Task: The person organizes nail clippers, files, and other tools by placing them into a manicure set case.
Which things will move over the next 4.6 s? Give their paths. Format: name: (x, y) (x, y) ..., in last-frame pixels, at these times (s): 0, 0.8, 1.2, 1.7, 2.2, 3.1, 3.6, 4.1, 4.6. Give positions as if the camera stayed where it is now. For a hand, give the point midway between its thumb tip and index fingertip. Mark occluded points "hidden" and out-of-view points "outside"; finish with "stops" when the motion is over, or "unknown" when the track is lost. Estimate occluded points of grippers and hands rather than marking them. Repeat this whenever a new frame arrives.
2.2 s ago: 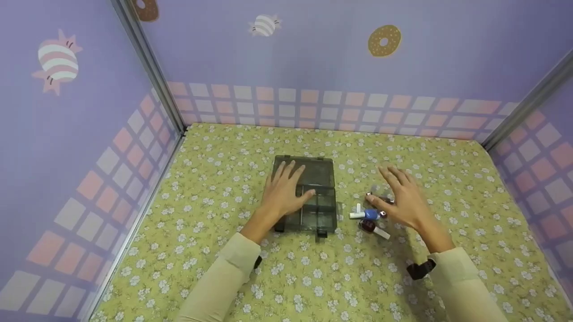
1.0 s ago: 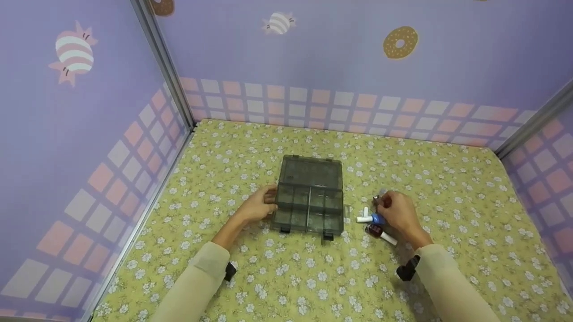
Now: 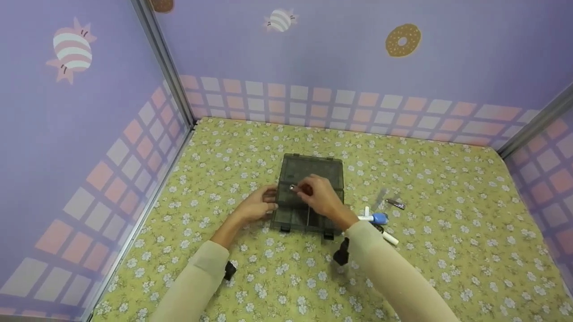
small silver nail clipper: (396, 204) (396, 204) (396, 204) (392, 202) (390, 203) (355, 188) (304, 190) hidden hidden
right hand: (294, 187) (338, 186) (382, 192) (390, 202) (389, 201) (354, 185) (303, 186) (309, 189) (363, 188)

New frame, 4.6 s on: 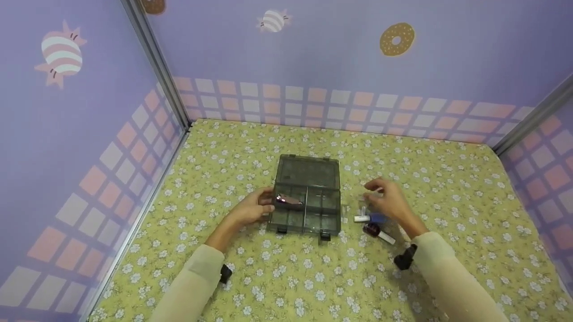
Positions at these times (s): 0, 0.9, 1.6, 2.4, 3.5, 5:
flat metal nail file: (374, 199) (370, 203) (368, 198) (318, 195) hidden hidden
right hand: (360, 188) (374, 200) (371, 195) (321, 193) (371, 198) (348, 187)

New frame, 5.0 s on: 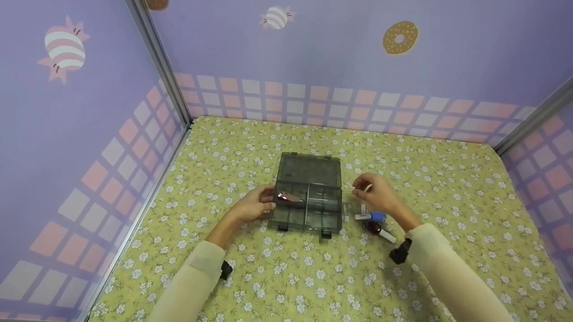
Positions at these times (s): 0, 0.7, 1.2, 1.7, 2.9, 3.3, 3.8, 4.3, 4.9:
slim metal manicure tool: hidden (393, 209) (392, 211) (346, 191) (327, 196) stops
blue nail polish bottle with white cap: (372, 216) (372, 216) (372, 216) (372, 216) (372, 216) (372, 215) (365, 208) (326, 213) (323, 220)
right hand: (349, 185) (387, 206) (388, 209) (348, 191) (363, 205) (371, 212) (362, 207) (327, 212) (336, 212)

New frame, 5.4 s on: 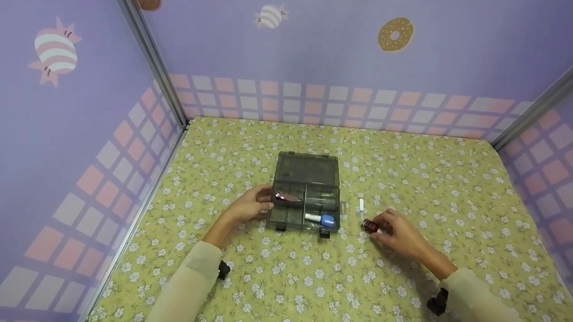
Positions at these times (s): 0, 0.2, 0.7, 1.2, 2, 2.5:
dark red nail polish bottle with white cap: (373, 227) (373, 227) (352, 216) (321, 214) (319, 224) (319, 224)
right hand: (367, 226) (367, 226) (345, 215) (315, 211) (355, 196) (353, 202)

